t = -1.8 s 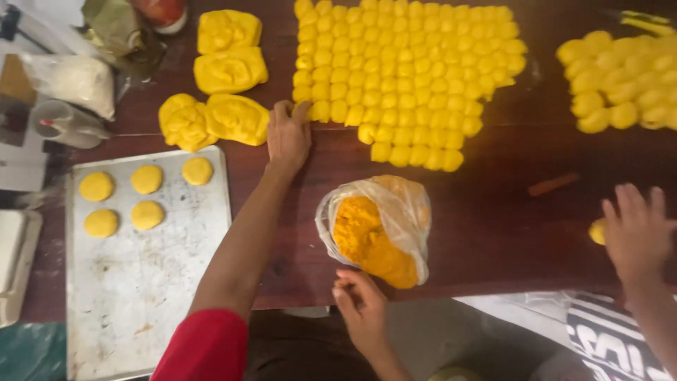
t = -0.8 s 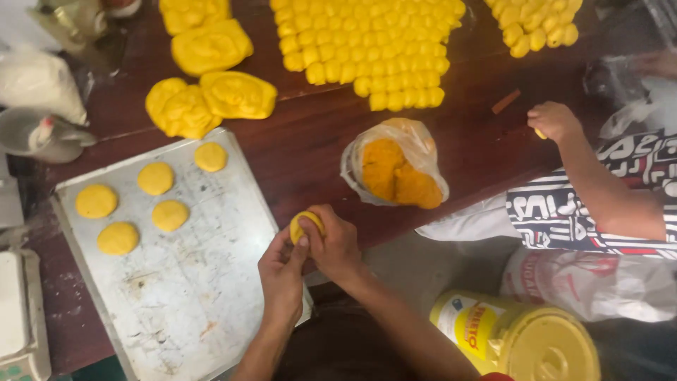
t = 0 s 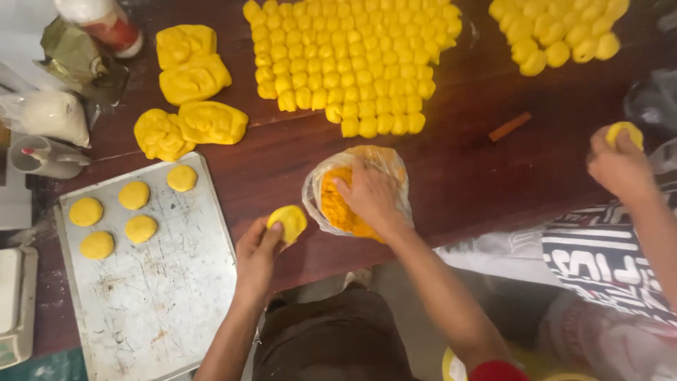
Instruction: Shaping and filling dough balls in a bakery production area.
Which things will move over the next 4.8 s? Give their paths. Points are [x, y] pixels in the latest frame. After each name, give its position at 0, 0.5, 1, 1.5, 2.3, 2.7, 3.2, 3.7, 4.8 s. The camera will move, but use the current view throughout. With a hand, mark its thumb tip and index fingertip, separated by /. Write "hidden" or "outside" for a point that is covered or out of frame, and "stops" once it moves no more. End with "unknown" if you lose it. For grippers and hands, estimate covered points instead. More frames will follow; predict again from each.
yellow dough ball: [287, 223] [259, 241] [328, 225] [307, 236] [298, 230] [291, 242] [295, 233] [285, 238] [273, 242]
left hand: [279, 223]/[287, 219] [245, 240]/[261, 236] [325, 230]/[332, 224] [296, 235]/[307, 225] [284, 229]/[295, 219] [295, 244]/[302, 235] [279, 229]/[295, 219] [280, 238]/[282, 222] [269, 245]/[272, 237]
right hand: [336, 180]/[358, 162] [367, 185]/[371, 177] [334, 230]/[347, 192] [315, 231]/[315, 223] [345, 205]/[350, 198] [290, 253]/[288, 244] [345, 193]/[351, 186] [287, 237]/[283, 227] [273, 253]/[270, 232]

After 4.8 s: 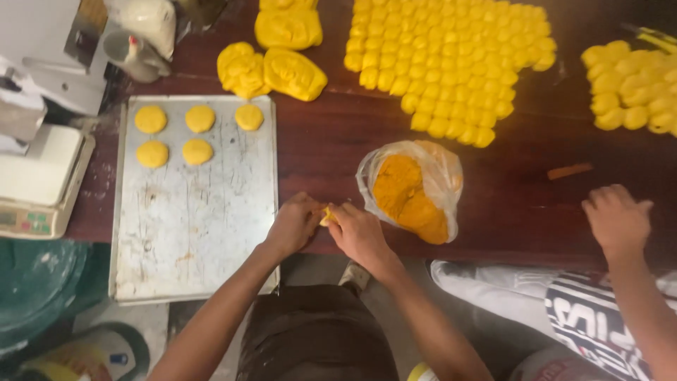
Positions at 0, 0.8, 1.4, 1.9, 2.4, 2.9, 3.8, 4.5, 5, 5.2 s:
yellow dough ball: [327, 216] [337, 228] [331, 224] [342, 226] [324, 224] [319, 220] [261, 150] [255, 153] [248, 148] [248, 148]
yellow dough ball: [420, 122] [420, 122] [420, 122] [420, 122] [420, 122] [420, 122] [420, 122] [420, 122] [420, 122] [406, 133]
left hand: [321, 218]/[326, 211] [328, 225]/[331, 222] [319, 216]/[325, 208] [323, 214]/[319, 210] [309, 218]/[307, 203] [301, 228]/[294, 208] [192, 165]/[196, 148] [233, 170]/[228, 145] [419, 133]/[427, 118] [405, 140]/[410, 124]
right hand: [326, 226]/[329, 205] [338, 226]/[341, 224] [329, 224]/[328, 214] [332, 212]/[335, 213] [313, 179]/[321, 154] [315, 225]/[312, 212] [226, 156]/[219, 134] [255, 183]/[270, 150] [417, 243]/[424, 229] [420, 252]/[424, 240]

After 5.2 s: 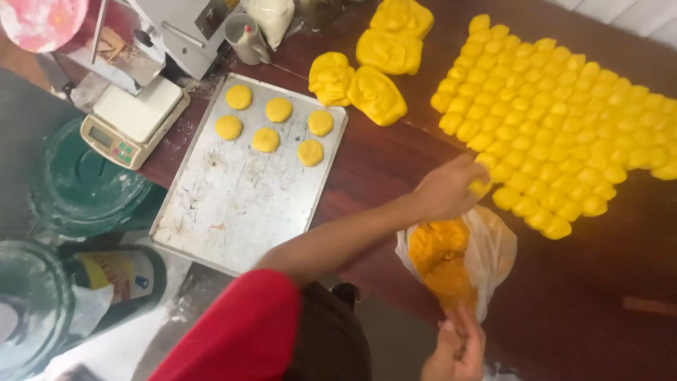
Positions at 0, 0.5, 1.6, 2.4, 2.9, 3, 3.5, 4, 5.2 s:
yellow dough ball: [479, 187] [253, 186] [257, 162] [265, 164] [207, 137] [206, 146] [264, 177] [351, 241] [340, 273]
left hand: [476, 194]/[487, 179] [239, 193]/[237, 177] [244, 150]/[244, 129] [241, 150]/[241, 131] [196, 129]/[195, 103] [188, 131]/[190, 109] [234, 158]/[257, 153] [338, 233]/[356, 227] [325, 268]/[344, 267]
right hand: [448, 323]/[458, 311] [295, 165]/[312, 150] [262, 128]/[272, 120] [271, 133]/[276, 128] [210, 134]/[216, 110] [210, 136]/[217, 110] [252, 179]/[261, 168] [353, 249]/[373, 233] [353, 267]/[356, 266]

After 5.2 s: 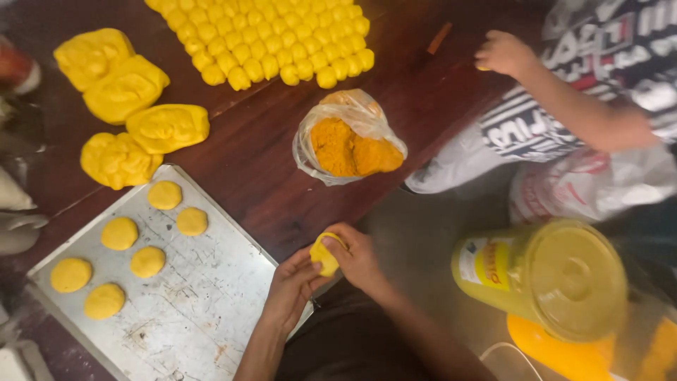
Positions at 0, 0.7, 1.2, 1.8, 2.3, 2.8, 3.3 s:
yellow dough ball: [327, 253] [351, 158] [327, 159] [332, 194] [282, 255] [272, 261] [278, 250]
left hand: [319, 264]/[325, 246] [360, 174]/[351, 161] [334, 167]/[326, 154] [325, 197]/[332, 187] [272, 257]/[279, 246] [264, 267]/[270, 250] [265, 260]/[272, 241]
right hand: [329, 237]/[328, 234] [420, 188]/[418, 177] [395, 228]/[393, 217] [372, 189]/[366, 181] [335, 175]/[343, 167] [335, 155]/[349, 150] [307, 210]/[299, 188]

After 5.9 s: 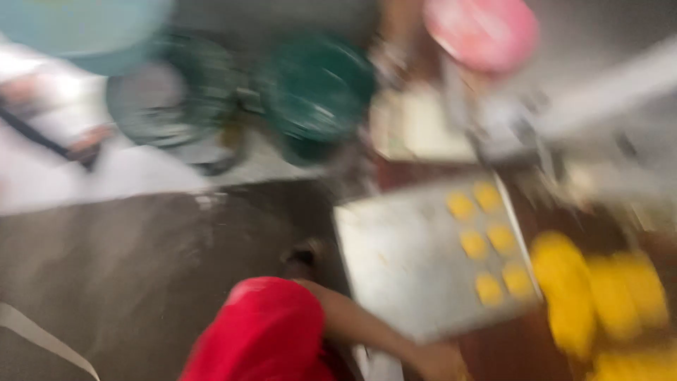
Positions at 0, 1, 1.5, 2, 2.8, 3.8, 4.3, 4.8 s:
yellow dough ball: hidden outside outside outside [458, 378] [451, 179] [444, 180] hidden
left hand: [452, 380]/[451, 371] [454, 373]/outside outside outside [455, 372]/[460, 365] [387, 167]/[390, 178] [436, 177]/[442, 166] [438, 204]/[461, 186]
right hand: [455, 371]/[461, 364] outside outside outside outside [436, 207]/[447, 197] [439, 194]/[452, 188] [448, 213]/[461, 206]

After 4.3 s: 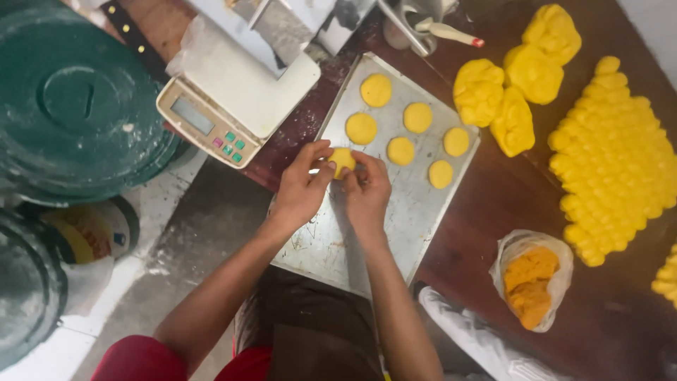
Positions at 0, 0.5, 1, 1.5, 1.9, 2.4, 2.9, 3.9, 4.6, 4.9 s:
yellow dough ball: [341, 162] hidden hidden hidden [376, 182] stops
yellow dough ball: [572, 234] [572, 234] [572, 234] [572, 234] [572, 234] [572, 234] [576, 270] [482, 317] [530, 318] [522, 298]
left hand: [331, 165]/[326, 142] [354, 185]/[360, 152] [360, 177]/[369, 143] [400, 172]/[409, 137] [472, 201]/[487, 172] [569, 262]/[585, 250] [569, 279]/[583, 268] [487, 309]/[482, 309] [522, 327]/[533, 320] [521, 308]/[528, 295]
right hand: [346, 169]/[352, 153] [368, 178]/[372, 158] [375, 170]/[404, 147] [419, 196]/[453, 176] [464, 269]/[469, 262] [499, 337]/[493, 338] [520, 347]/[513, 340] [494, 321]/[491, 310] [511, 332]/[506, 323] [510, 333]/[505, 324]

